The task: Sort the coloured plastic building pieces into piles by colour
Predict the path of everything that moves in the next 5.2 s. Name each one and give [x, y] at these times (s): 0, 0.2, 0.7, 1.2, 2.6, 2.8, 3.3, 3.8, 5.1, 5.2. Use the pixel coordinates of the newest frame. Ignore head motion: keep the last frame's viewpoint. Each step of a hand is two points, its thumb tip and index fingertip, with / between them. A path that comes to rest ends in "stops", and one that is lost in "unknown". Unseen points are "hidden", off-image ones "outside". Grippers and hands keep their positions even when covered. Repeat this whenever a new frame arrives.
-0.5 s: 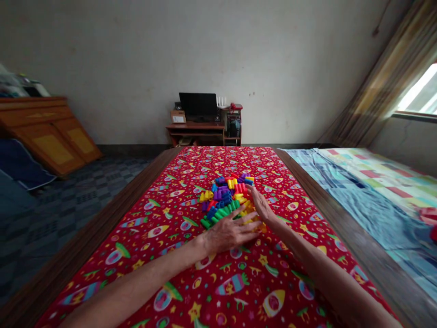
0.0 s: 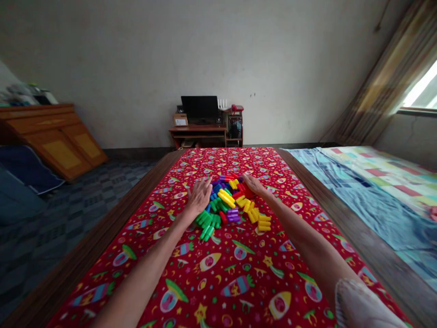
yellow building piece: hidden hidden hidden hidden [234, 189] [238, 189] [293, 177] stops
left hand: [212, 186]/[213, 179] [207, 186]/[210, 181] [201, 186]/[204, 180] [232, 206]/[234, 202] [232, 198]/[231, 192] [233, 198]/[233, 192] [189, 186]/[195, 186] [192, 190]/[197, 191] stops
right hand: [241, 174]/[238, 182] [240, 174]/[236, 179] [228, 189]/[226, 187] [235, 205]/[232, 204] [237, 199]/[231, 197] [240, 195]/[234, 190] [293, 180]/[294, 177] [249, 187]/[245, 187] [242, 189]/[239, 184] [236, 193]/[232, 189]

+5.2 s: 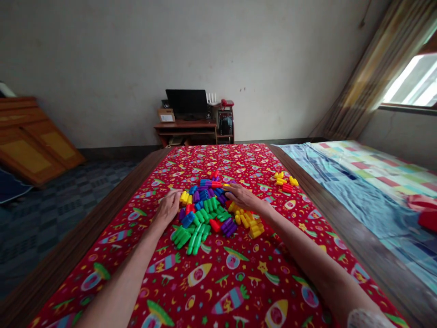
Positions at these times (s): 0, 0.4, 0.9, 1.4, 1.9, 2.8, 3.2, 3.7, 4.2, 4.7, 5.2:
yellow building piece: [227, 187] [244, 177] [286, 181] hidden hidden hidden hidden hidden hidden hidden hidden
yellow building piece: hidden hidden hidden hidden [235, 189] [251, 174] [287, 179] hidden hidden hidden hidden
yellow building piece: hidden hidden hidden hidden hidden [238, 205] [238, 205] [238, 205] [238, 205] [253, 188] [273, 176]
left hand: [178, 192]/[183, 194] [178, 192]/[183, 194] [178, 192]/[183, 194] [178, 193]/[183, 193] [220, 200]/[224, 186] [226, 209]/[228, 196] [229, 222]/[233, 212] [214, 201]/[216, 198] [167, 192]/[169, 186] [172, 196]/[178, 194] [173, 197]/[179, 195]
right hand: [227, 194]/[222, 190] [245, 181]/[243, 176] [288, 173]/[285, 172] [284, 193]/[286, 188] [247, 203]/[249, 195] [255, 176]/[253, 176] [287, 176]/[285, 177] [280, 179]/[280, 174] [245, 210]/[242, 200] [253, 187]/[248, 186] [268, 175]/[265, 170]

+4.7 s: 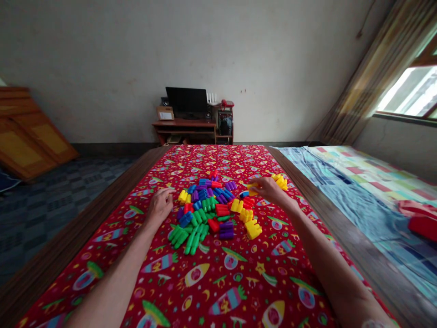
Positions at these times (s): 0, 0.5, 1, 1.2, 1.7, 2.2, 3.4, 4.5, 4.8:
yellow building piece: [253, 190] [272, 178] [275, 180] hidden hidden hidden hidden hidden hidden
yellow building piece: [236, 206] [236, 206] [243, 195] [254, 192] [268, 175] [264, 177] stops
yellow building piece: [246, 215] [246, 215] [246, 215] [246, 215] [246, 215] [246, 215] [274, 174] [275, 178] hidden
yellow building piece: [253, 230] [253, 230] [253, 230] [253, 230] [253, 230] [253, 230] [253, 230] [262, 209] [281, 176]
right hand: [252, 188]/[248, 187] [267, 177]/[265, 172] [241, 197]/[238, 196] [248, 190]/[250, 194] [275, 178]/[268, 172] [257, 190]/[256, 194] [277, 171]/[273, 172] [262, 199]/[255, 200] [285, 174]/[282, 173]

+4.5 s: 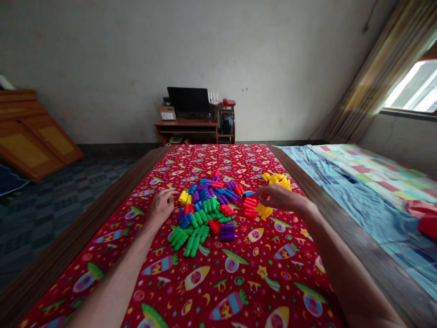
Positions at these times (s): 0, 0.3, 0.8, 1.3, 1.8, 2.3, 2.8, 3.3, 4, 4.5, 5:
yellow building piece: [264, 210] [283, 176] hidden hidden hidden hidden hidden hidden hidden hidden hidden
yellow building piece: [183, 197] [183, 197] [183, 197] [183, 197] [180, 196] [198, 195] [266, 176] [268, 178] hidden hidden hidden
yellow building piece: [188, 200] [188, 200] [188, 200] [188, 200] [188, 200] [189, 199] [189, 198] [196, 189] [275, 175] [274, 177] hidden
left hand: [172, 197]/[178, 195] [172, 197]/[178, 195] [172, 197]/[178, 194] [173, 198]/[179, 195] [185, 196]/[187, 191] [196, 189]/[198, 182] [194, 200]/[193, 196] [198, 188]/[196, 186] [202, 199]/[204, 200] [200, 205]/[201, 202] [201, 207]/[205, 203]
right hand: [264, 200]/[257, 201] [288, 173]/[284, 173] [274, 179]/[276, 171] [267, 175]/[262, 173] [224, 194]/[220, 188] [203, 193]/[199, 194] [269, 175]/[270, 177] [217, 186]/[214, 184] [277, 173]/[280, 176] [234, 182]/[233, 186] [210, 200]/[213, 197]

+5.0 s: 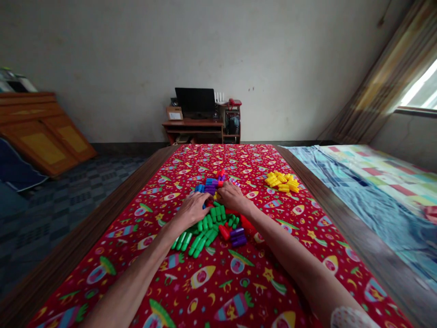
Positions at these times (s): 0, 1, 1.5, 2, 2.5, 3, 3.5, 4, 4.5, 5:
yellow building piece: [216, 196] [236, 185] [278, 169] [281, 177] hidden hidden hidden hidden hidden hidden
purple building piece: hidden hidden hidden hidden hidden [236, 184] [253, 176] stops
blue building piece: hidden hidden hidden hidden hidden hidden [199, 196] [201, 195] [212, 191] [213, 194]
left hand: [207, 206]/[211, 202] [219, 199]/[219, 185] [212, 200]/[210, 194] [189, 188]/[195, 186] [191, 191]/[198, 189] [194, 194]/[200, 193] [194, 194]/[200, 193] [207, 195]/[213, 187] [211, 191]/[213, 190] [212, 194]/[214, 192]
right hand: [216, 199]/[219, 197] [239, 189]/[234, 189] [278, 172]/[279, 170] [240, 176]/[236, 176] [222, 194]/[217, 189] [240, 183]/[235, 182] [238, 194]/[240, 192] [230, 196]/[229, 193] [230, 186]/[225, 183] [234, 183]/[229, 182]

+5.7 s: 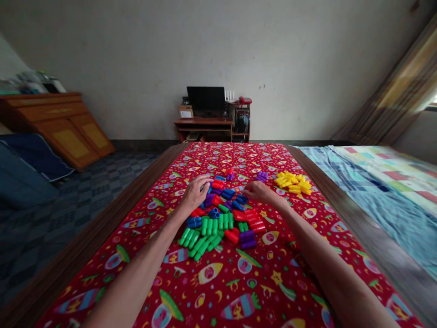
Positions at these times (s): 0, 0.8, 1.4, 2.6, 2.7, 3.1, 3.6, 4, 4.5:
purple building piece: [208, 190] [224, 180] [221, 187] hidden hidden hidden hidden hidden hidden
red building piece: hidden [236, 193] [300, 194] [305, 203] [307, 202] [315, 206] stops
red building piece: [239, 215] [239, 215] [239, 215] [242, 213] [244, 212] [258, 205] [297, 201] stops
red building piece: hidden hidden hidden hidden hidden hidden [218, 201] [218, 201] [240, 199]
left hand: [210, 184]/[215, 182] [227, 184]/[227, 180] [225, 191]/[226, 190] [240, 216]/[242, 214] [241, 211]/[241, 212] [252, 206]/[256, 204] [213, 193]/[215, 188] [222, 204]/[220, 201] [243, 199]/[236, 205]
right hand: [242, 192]/[245, 198] [233, 190]/[236, 195] [296, 195]/[298, 197] [301, 201]/[300, 199] [306, 201]/[308, 202] [268, 201]/[264, 199] [303, 197]/[303, 198] [282, 197]/[278, 198] [257, 210]/[252, 196]

